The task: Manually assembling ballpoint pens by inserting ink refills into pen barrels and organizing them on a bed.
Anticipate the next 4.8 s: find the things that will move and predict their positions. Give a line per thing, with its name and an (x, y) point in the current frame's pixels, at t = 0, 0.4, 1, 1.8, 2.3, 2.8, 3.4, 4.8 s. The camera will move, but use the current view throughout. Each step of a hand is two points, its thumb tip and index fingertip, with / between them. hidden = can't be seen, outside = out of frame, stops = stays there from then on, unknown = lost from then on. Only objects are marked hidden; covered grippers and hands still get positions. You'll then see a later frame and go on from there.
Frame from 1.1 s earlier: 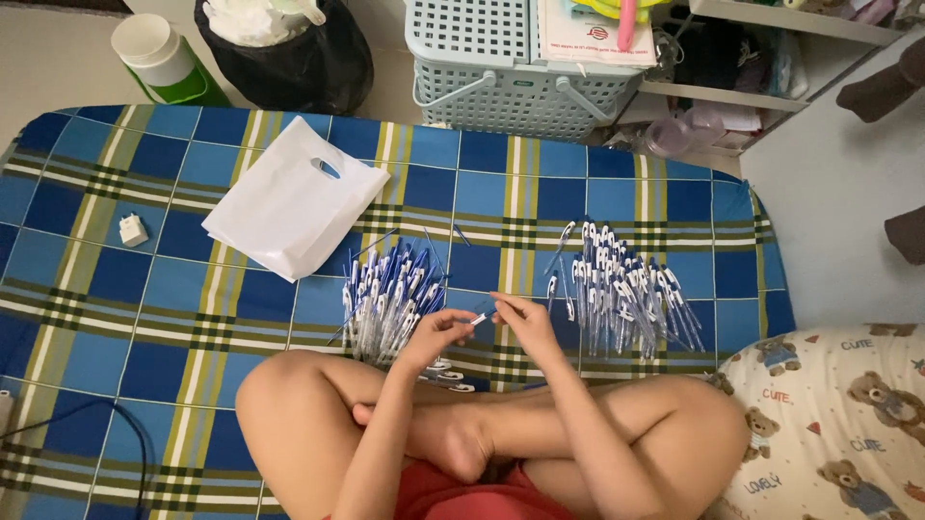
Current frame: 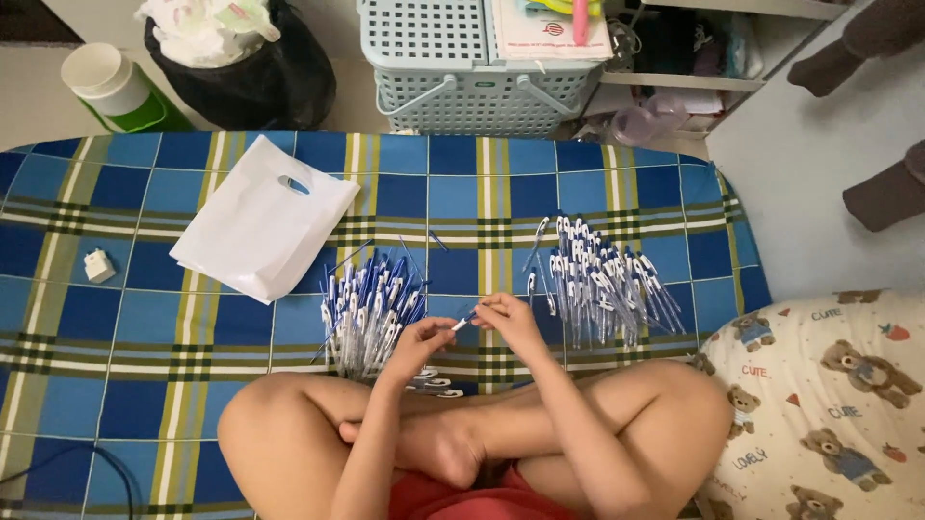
blue and white ballpoint pen: (460, 324) (460, 330) (465, 323) (466, 320) (464, 323) (549, 256) hidden hidden
left hand: (456, 332)/(459, 322) (461, 337)/(462, 323) (458, 325)/(467, 325) (459, 324)/(467, 326) (457, 323)/(468, 327) (451, 318)/(449, 304) (383, 319)/(371, 313) (400, 312)/(333, 314)
right hand: (475, 307)/(476, 304) (477, 302)/(486, 334) (480, 306)/(473, 293) (480, 301)/(481, 296) (466, 314)/(467, 312) (535, 261)/(543, 251) (558, 258)/(567, 243) (512, 386)/(502, 374)

